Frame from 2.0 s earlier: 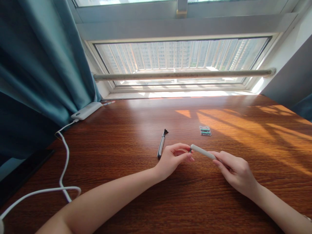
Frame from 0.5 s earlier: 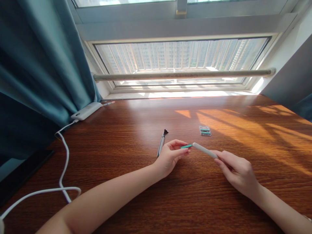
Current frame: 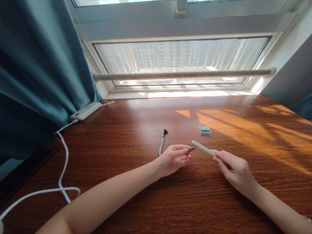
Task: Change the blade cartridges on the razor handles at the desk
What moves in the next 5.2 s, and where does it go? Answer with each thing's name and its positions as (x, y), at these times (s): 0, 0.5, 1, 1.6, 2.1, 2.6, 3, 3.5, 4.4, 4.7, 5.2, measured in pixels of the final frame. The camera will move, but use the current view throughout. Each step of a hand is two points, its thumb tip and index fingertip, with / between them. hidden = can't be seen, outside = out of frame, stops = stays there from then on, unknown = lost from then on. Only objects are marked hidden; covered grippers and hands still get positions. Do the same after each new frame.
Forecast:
white toothbrush: (210, 152) (212, 154) (211, 151) (212, 152) (209, 154) (208, 157) (210, 152) (209, 146) (202, 143) stops
black and green blade cartridge: (190, 150) (189, 149) (189, 148) (188, 148) (189, 151) (193, 159) (196, 167) (195, 161) (190, 153) (192, 158) (197, 151)
left hand: (189, 151)/(191, 149) (189, 151)/(192, 149) (187, 151)/(189, 146) (189, 153)/(188, 147) (190, 156)/(189, 145) (195, 163)/(194, 148) (196, 172)/(198, 152) (196, 165)/(195, 158) (191, 157)/(192, 153) (191, 166)/(196, 161) (180, 147)/(176, 138)
right hand: (217, 161)/(209, 153) (217, 162)/(210, 154) (217, 161)/(209, 153) (218, 161)/(211, 154) (216, 163)/(208, 155) (217, 165)/(208, 155) (216, 159)/(209, 152) (213, 152)/(208, 145) (196, 155)/(193, 149) (190, 164)/(187, 153) (196, 157)/(194, 148)

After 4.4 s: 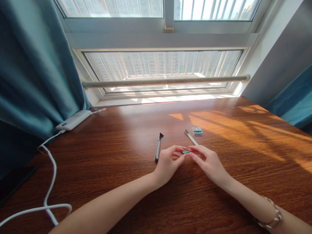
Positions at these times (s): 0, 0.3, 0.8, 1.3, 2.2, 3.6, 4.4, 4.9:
black and gray razor handle: (158, 148) (158, 148) (158, 148) (165, 146) (187, 162) stops
black and green blade cartridge: (186, 152) (188, 157) (192, 150) (194, 145) (198, 149) (195, 151) stops
left hand: (187, 155)/(187, 152) (188, 163)/(192, 158) (177, 148)/(172, 140) (172, 142)/(170, 144) (192, 162)/(192, 168) (193, 165)/(191, 170) (193, 163)/(190, 168) (191, 160)/(190, 165)
right hand: (191, 153)/(188, 148) (187, 162)/(183, 153) (191, 155)/(189, 147) (197, 148)/(191, 144) (205, 155)/(190, 143) (201, 155)/(188, 146) (201, 157)/(189, 147) (200, 156)/(190, 147)

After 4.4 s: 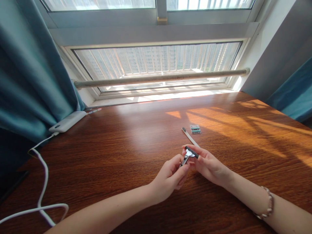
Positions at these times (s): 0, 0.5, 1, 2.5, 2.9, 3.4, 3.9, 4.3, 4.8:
black and gray razor handle: (182, 165) (181, 163) (181, 165) (173, 170) (173, 168) (177, 168) (179, 166) (179, 170) (179, 171)
black and green blade cartridge: (192, 152) (191, 152) (192, 153) (182, 145) (182, 145) (189, 147) (192, 149) stops
left hand: (189, 165)/(186, 170) (187, 162)/(186, 166) (189, 163)/(186, 170) (180, 154)/(184, 163) (179, 154)/(183, 161) (183, 157)/(188, 162) (186, 160)/(191, 164) (183, 156)/(192, 168) (185, 159)/(186, 173)
right hand: (198, 158)/(185, 147) (196, 157)/(186, 147) (195, 160)/(189, 148) (194, 148)/(196, 157) (197, 144)/(203, 162) (201, 142)/(197, 148) (196, 154)/(193, 136) (197, 156)/(192, 137) (197, 157)/(190, 137)

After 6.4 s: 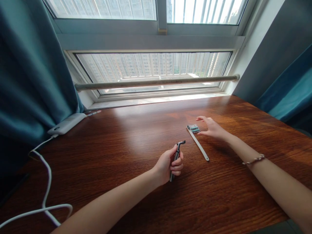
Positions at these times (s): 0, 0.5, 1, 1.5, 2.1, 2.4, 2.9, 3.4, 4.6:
white toothbrush: (197, 142) (197, 142) (197, 142) (197, 142) (197, 142) (198, 142) (233, 135) (243, 133) (240, 131)
black and gray razor handle: (175, 161) (174, 163) (174, 161) (172, 156) (173, 157) (175, 157) (198, 147) (232, 133) (237, 130)
black and green blade cartridge: (184, 142) (182, 142) (182, 141) (178, 137) (179, 139) (180, 139) (203, 130) (221, 120) (229, 122)
clear pack of spare cartridges: (194, 129) (200, 129) (224, 129) (239, 128) (241, 128) stops
left hand: (177, 146)/(181, 158) (177, 146)/(181, 158) (177, 145)/(181, 155) (174, 143)/(178, 149) (176, 143)/(179, 149) (177, 143)/(181, 148) (203, 134)/(202, 136) (228, 123)/(227, 123) (241, 138)/(240, 136)
right hand: (198, 134)/(197, 120) (202, 133)/(196, 117) (228, 132)/(222, 117) (243, 131)/(237, 116) (223, 131)/(221, 129) (198, 146)/(199, 146) (234, 138)/(235, 138) (243, 136)/(242, 136) (239, 134)/(237, 134)

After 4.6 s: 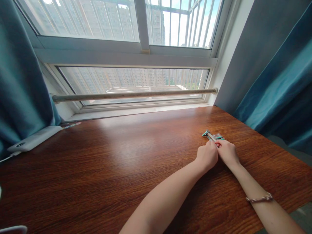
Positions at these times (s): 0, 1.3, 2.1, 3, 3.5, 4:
left hand: (215, 148)/(215, 146) (213, 157)/(217, 148) (160, 224)/(173, 187) (158, 217)/(145, 218) (158, 213)/(146, 215) (146, 205)/(156, 192)
right hand: (216, 144)/(214, 145) (215, 143)/(214, 140) outside/(138, 207) unknown

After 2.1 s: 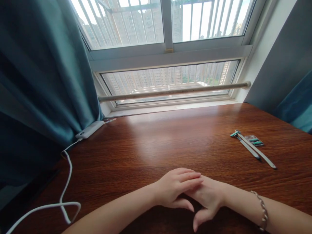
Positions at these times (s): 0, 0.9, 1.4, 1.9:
left hand: (194, 216)/(204, 184) (190, 209)/(178, 207) (190, 206)/(178, 205) (181, 195)/(190, 186)

